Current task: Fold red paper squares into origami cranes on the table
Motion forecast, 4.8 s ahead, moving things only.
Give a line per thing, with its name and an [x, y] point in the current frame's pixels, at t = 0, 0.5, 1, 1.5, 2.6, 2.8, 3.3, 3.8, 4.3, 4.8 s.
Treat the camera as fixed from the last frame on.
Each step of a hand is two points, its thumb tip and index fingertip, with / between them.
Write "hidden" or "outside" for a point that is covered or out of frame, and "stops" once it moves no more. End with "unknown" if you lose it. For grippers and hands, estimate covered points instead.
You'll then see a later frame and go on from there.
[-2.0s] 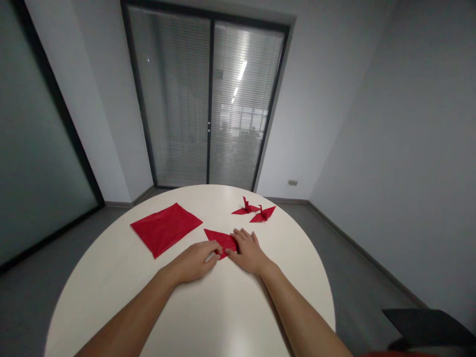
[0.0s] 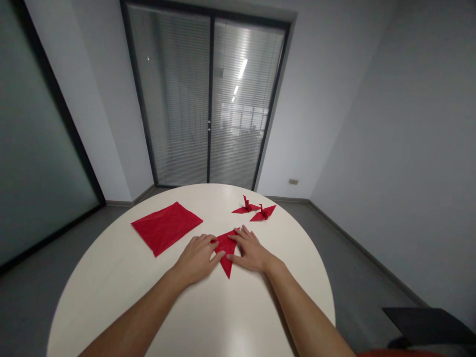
folded red paper: [226, 248] [221, 247] [221, 246] [225, 242] [222, 237] [222, 234] [227, 231] [217, 240] [219, 245] [217, 247]
left hand: [224, 251]/[221, 248] [222, 259]/[221, 244] [222, 256]/[224, 246] [219, 248]/[222, 246] [207, 235]/[208, 237] [209, 233]/[212, 232] [213, 237]/[217, 224] [205, 233]/[211, 224] [206, 239]/[210, 232] [203, 239]/[212, 236]
right hand: [228, 259]/[229, 236] [230, 259]/[226, 241] [235, 246]/[231, 248] [233, 242]/[228, 243] [231, 233]/[237, 216] [227, 234]/[235, 216] [228, 236]/[230, 218] [234, 241]/[222, 224] [239, 245]/[222, 235] [233, 250]/[219, 242]

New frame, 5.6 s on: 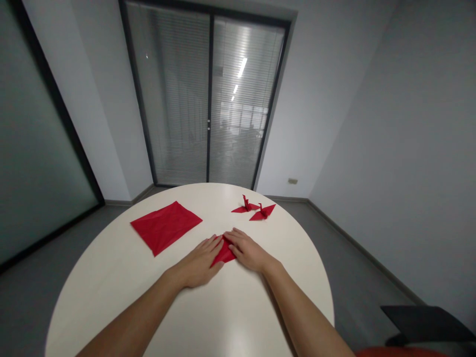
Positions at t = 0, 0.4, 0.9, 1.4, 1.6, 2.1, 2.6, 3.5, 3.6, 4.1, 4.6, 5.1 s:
left hand: [224, 261]/[226, 242] [221, 258]/[220, 240] [216, 253]/[219, 239] [214, 252]/[221, 244] [216, 254]/[223, 245] [216, 253]/[221, 240] [215, 253]/[219, 240] [217, 258]/[220, 258] [217, 261]/[219, 259] [216, 258]/[219, 260] [217, 253]/[220, 254] [216, 253]/[219, 251]
right hand: [231, 247]/[222, 235] [229, 249]/[224, 235] [231, 248]/[228, 234] [232, 249]/[227, 238] [233, 250]/[223, 239] [232, 250]/[225, 237] [234, 253]/[227, 249] [233, 263]/[229, 255] [234, 259]/[231, 257] [235, 256]/[233, 259] [233, 245]/[235, 250] [232, 245]/[235, 249]

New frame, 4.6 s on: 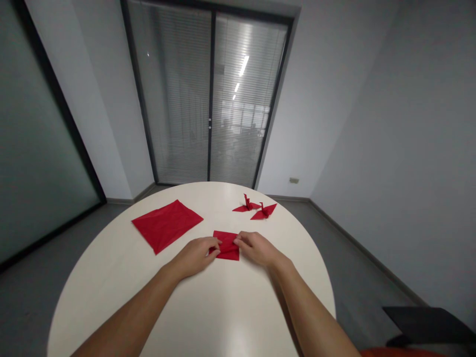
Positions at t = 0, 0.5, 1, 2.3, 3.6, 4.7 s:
left hand: [219, 251]/[223, 251] [218, 250]/[222, 248] [222, 255]/[230, 252] [221, 257]/[230, 258] [216, 259]/[221, 252] [218, 244]/[219, 249]
right hand: [236, 242]/[238, 247] [234, 243]/[237, 247] [238, 239]/[234, 237] [229, 259]/[222, 240] [230, 256]/[224, 248] [230, 252]/[227, 254]

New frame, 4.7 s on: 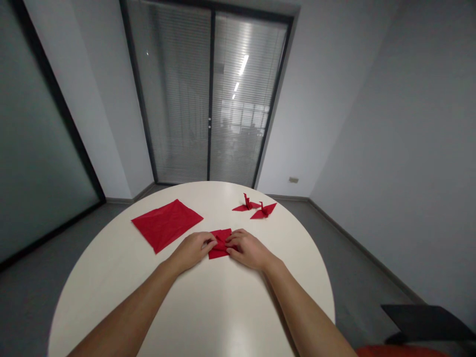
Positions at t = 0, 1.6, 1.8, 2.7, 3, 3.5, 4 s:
folded red paper: [221, 243] [223, 244] [224, 244] [224, 244] [225, 245] [229, 246] [230, 250]
left hand: [216, 242]/[217, 247] [214, 247]/[225, 245] [222, 254]/[229, 244] [223, 254]/[228, 245] [219, 252]/[228, 247] [223, 259]/[233, 248] [225, 270]/[234, 253]
right hand: [228, 250]/[225, 252] [232, 257]/[226, 258] [232, 253]/[224, 254] [231, 249]/[226, 247] [231, 248]/[226, 243] [235, 242]/[229, 231] [236, 243]/[230, 223]

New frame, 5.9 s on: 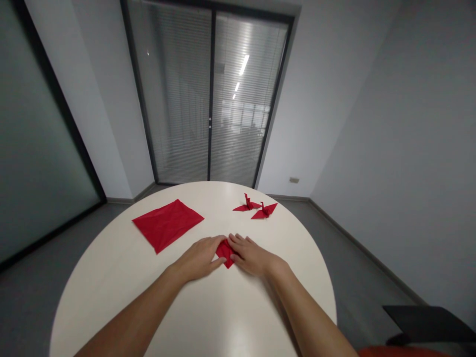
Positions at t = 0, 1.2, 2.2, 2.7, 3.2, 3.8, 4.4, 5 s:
folded red paper: [226, 252] [229, 249] [231, 250] [230, 248] [231, 247] [231, 247] stops
left hand: [224, 258]/[229, 240] [224, 257]/[230, 233] [221, 251]/[229, 240] [215, 248]/[222, 249] [219, 248]/[224, 249] [218, 243]/[222, 245] [216, 241]/[219, 242] [215, 237]/[216, 240]
right hand: [230, 256]/[224, 239] [237, 245]/[227, 234] [243, 247]/[233, 239] [244, 245]/[233, 238] [245, 246]/[236, 246] [241, 241]/[238, 238] [240, 238]/[239, 238] [237, 233]/[235, 232]

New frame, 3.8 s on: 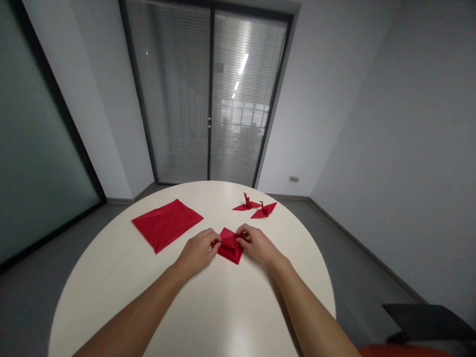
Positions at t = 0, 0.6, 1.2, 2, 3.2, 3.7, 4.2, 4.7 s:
left hand: [217, 243]/[221, 245] [215, 240]/[218, 242] [214, 236]/[215, 240] [219, 237]/[219, 240] [219, 236]/[220, 231] [223, 244]/[220, 222] [225, 256]/[224, 225] [215, 247]/[219, 250]
right hand: [240, 240]/[237, 237] [239, 238]/[239, 237] [237, 232]/[234, 232] [234, 234]/[236, 233] [238, 246]/[234, 234] [240, 230]/[238, 224] [246, 225]/[247, 227] [248, 226]/[247, 223]

